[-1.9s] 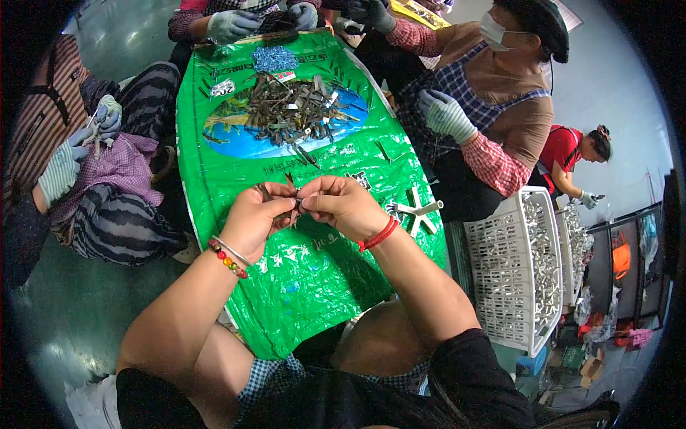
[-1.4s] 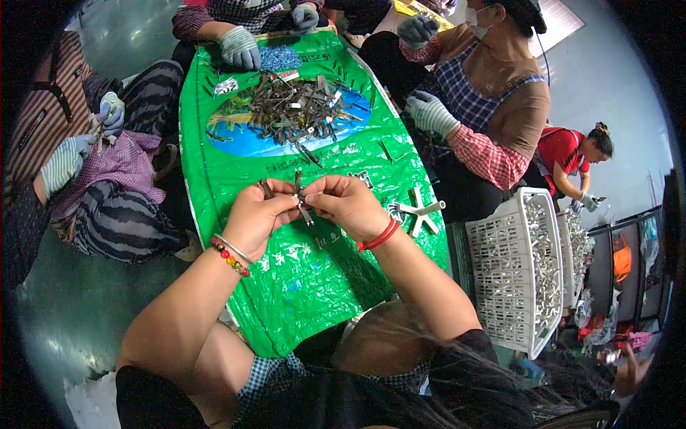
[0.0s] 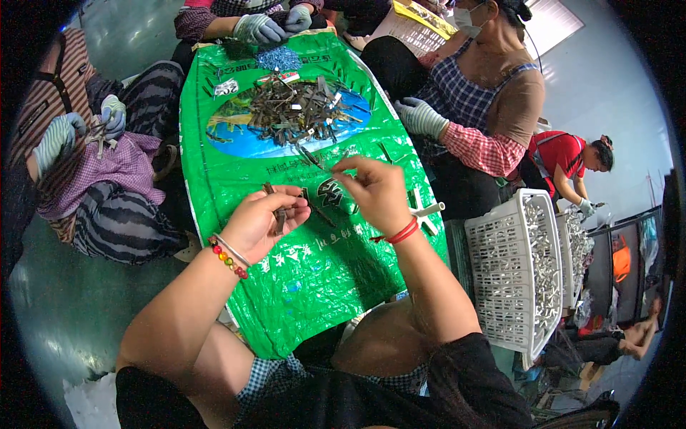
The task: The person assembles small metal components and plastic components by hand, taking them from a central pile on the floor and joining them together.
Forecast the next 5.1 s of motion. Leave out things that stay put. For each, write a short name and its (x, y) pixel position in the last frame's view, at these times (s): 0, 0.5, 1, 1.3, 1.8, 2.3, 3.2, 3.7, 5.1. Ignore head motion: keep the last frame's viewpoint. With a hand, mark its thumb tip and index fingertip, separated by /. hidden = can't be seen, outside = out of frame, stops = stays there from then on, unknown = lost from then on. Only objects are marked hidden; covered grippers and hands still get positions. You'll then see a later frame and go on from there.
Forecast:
bunch of dark metal strips: (275, 208) (282, 209) (289, 207) (290, 202) (281, 202) (271, 194) (264, 191) (266, 193) (274, 208)
dark metal strip clip assembly: (325, 173) (387, 160) (385, 165) (382, 165) hidden hidden hidden hidden hidden
dark metal strip clip assembly: hidden hidden hidden hidden (295, 185) (294, 184) (298, 196) (303, 198) (367, 162)
left hand: (291, 197)/(299, 193) (295, 215)/(304, 198) (297, 207)/(308, 205) (300, 200)/(307, 202) (299, 193)/(298, 192) (299, 194)/(291, 194) (294, 194)/(292, 191) (296, 195)/(296, 194) (288, 199)/(293, 189)
right hand: (338, 180)/(338, 173) (399, 171)/(399, 165) (396, 173)/(395, 168) (393, 166)/(387, 162) (345, 172)/(338, 172) (319, 198)/(324, 192) (309, 202)/(306, 197) (309, 198)/(306, 193) (380, 169)/(378, 166)

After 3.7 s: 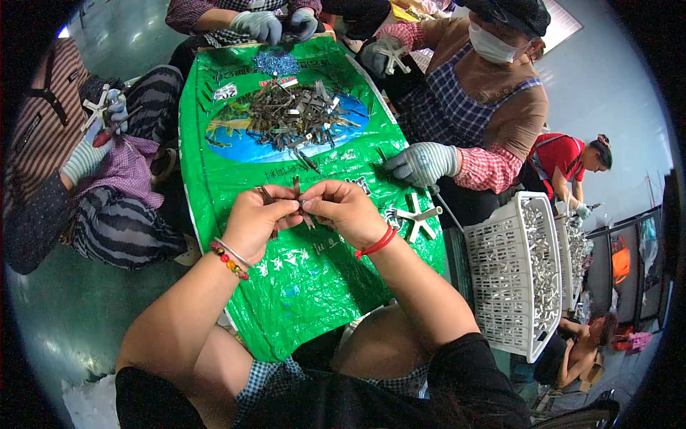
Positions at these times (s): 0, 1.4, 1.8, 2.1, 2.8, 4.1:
bunch of dark metal strips: (265, 197) (273, 212) (277, 217) (273, 204) (284, 200) (275, 197)
dark metal strip clip assembly: (301, 203) (365, 167) (381, 174) (376, 174) hidden (376, 175)
left hand: (295, 200)/(294, 199) (287, 203)/(292, 193) (285, 211)/(291, 193) (281, 205)/(285, 191) (292, 197)/(297, 186) (297, 204)/(295, 200)
right hand: (307, 202)/(304, 198) (378, 173)/(376, 171) (399, 182)/(395, 177) (393, 180)/(389, 172) (362, 181)/(354, 165) (310, 212)/(308, 210)

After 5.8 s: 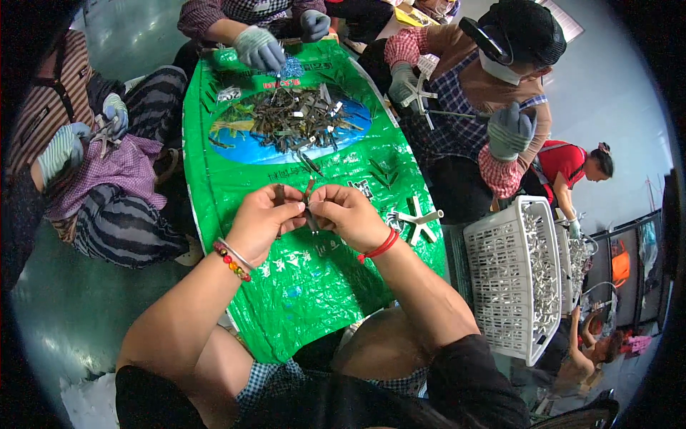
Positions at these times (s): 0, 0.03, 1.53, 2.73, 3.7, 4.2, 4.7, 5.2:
bunch of dark metal strips: (280, 197) (279, 198) (277, 204) (286, 217) (297, 197) (292, 198) (287, 202) (285, 200)
dark metal strip clip assembly: (310, 206) (309, 206) (300, 201) (381, 161) stops
right hand: (313, 205)/(312, 209) (313, 204)/(312, 209) (309, 214)/(306, 204) (395, 164)/(394, 160) (345, 179)/(337, 173) (342, 185)/(333, 178) (331, 189)/(323, 189) (322, 198)/(318, 191)

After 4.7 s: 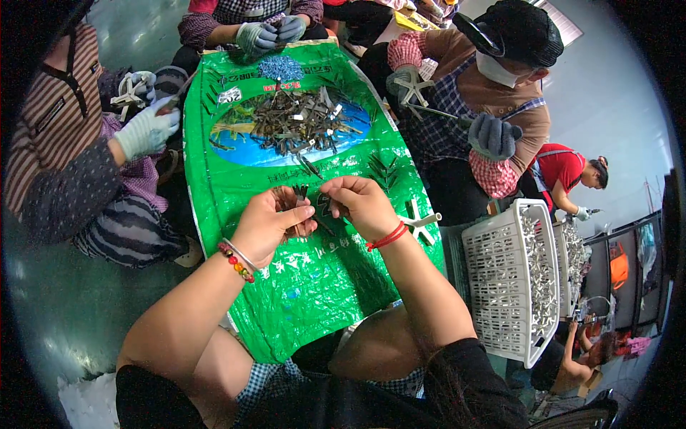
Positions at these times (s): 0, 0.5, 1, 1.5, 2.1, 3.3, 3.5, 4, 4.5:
dark metal strip clip assembly: (301, 199) (306, 205) (309, 205) (305, 202) (300, 201) (299, 192) (308, 191) (335, 181) (327, 186)
left hand: (309, 205)/(300, 202) (310, 212)/(301, 208) (306, 209)/(305, 206) (301, 204)/(299, 199) (297, 201)/(296, 199) (293, 197)/(298, 195) (295, 200)/(301, 198) (296, 205)/(302, 194) (302, 200)/(301, 194)
right hand: (331, 192)/(323, 191) (322, 201)/(318, 193) (319, 201)/(317, 197) (319, 198)/(315, 191) (313, 202)/(311, 199) (311, 209)/(307, 201) (315, 202)/(313, 194) (345, 191)/(347, 184) (338, 194)/(339, 188)

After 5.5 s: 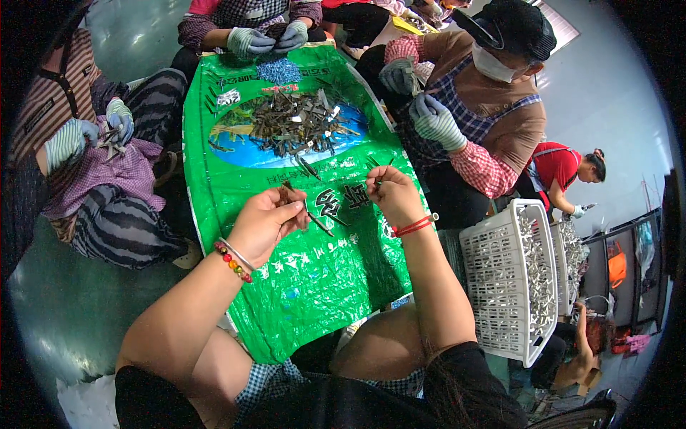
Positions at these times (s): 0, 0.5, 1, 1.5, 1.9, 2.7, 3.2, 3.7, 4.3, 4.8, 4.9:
bunch of dark metal strips: (289, 201) (292, 202) (282, 200) (280, 200) (278, 200) (275, 198) (283, 199) (284, 199) (286, 199) (279, 206) (279, 206)
dark metal strip clip assembly: hidden hidden (301, 201) (300, 202) (300, 202) (301, 201) (313, 213) (314, 214) (316, 216) (299, 192) (300, 192)
right hand: (377, 189)/(370, 174) (355, 174)/(356, 166) (333, 184)/(342, 190) (323, 192)/(322, 194) (323, 190)/(319, 188) (311, 206)/(311, 204) (309, 210)/(313, 206) (313, 209)/(317, 205) (315, 204)/(318, 202) (312, 209)/(307, 202) (313, 209)/(308, 201)

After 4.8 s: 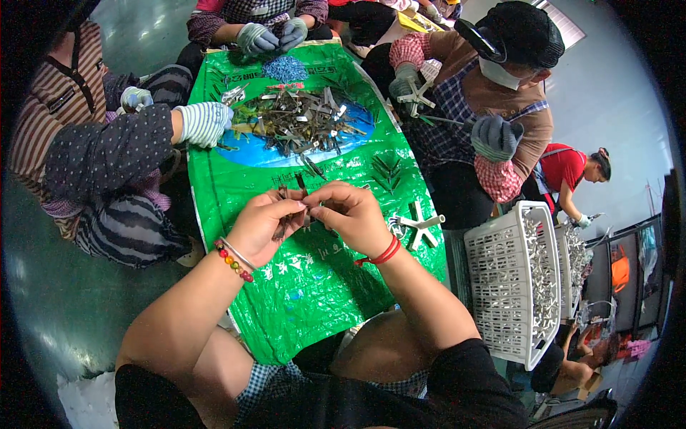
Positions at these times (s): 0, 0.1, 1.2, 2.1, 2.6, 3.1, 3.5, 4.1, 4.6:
bunch of dark metal strips: (283, 206) (283, 206) (299, 220) (299, 208) (295, 201) (285, 203) (283, 200) (283, 197) (286, 205)
dark metal strip clip assembly: (303, 193) (304, 193) (387, 187) (384, 185) stops
dark metal strip clip assembly: hidden hidden hidden (305, 201) (309, 210) (309, 223) (309, 217) (308, 221) (307, 215)
left hand: (300, 200)/(303, 198) (299, 200)/(303, 198) (310, 225)/(316, 217) (308, 211)/(311, 206) (308, 206)/(305, 204) (309, 211)/(297, 206) (306, 209)/(301, 199) (307, 205)/(305, 205) (310, 207)/(308, 207)
right hand: (316, 210)/(311, 202) (317, 210)/(313, 201) (394, 193)/(395, 193) (337, 207)/(337, 197) (321, 213)/(327, 204) (320, 217)/(325, 209) (323, 219)/(319, 213) (318, 216)/(317, 212) (320, 215)/(317, 207)

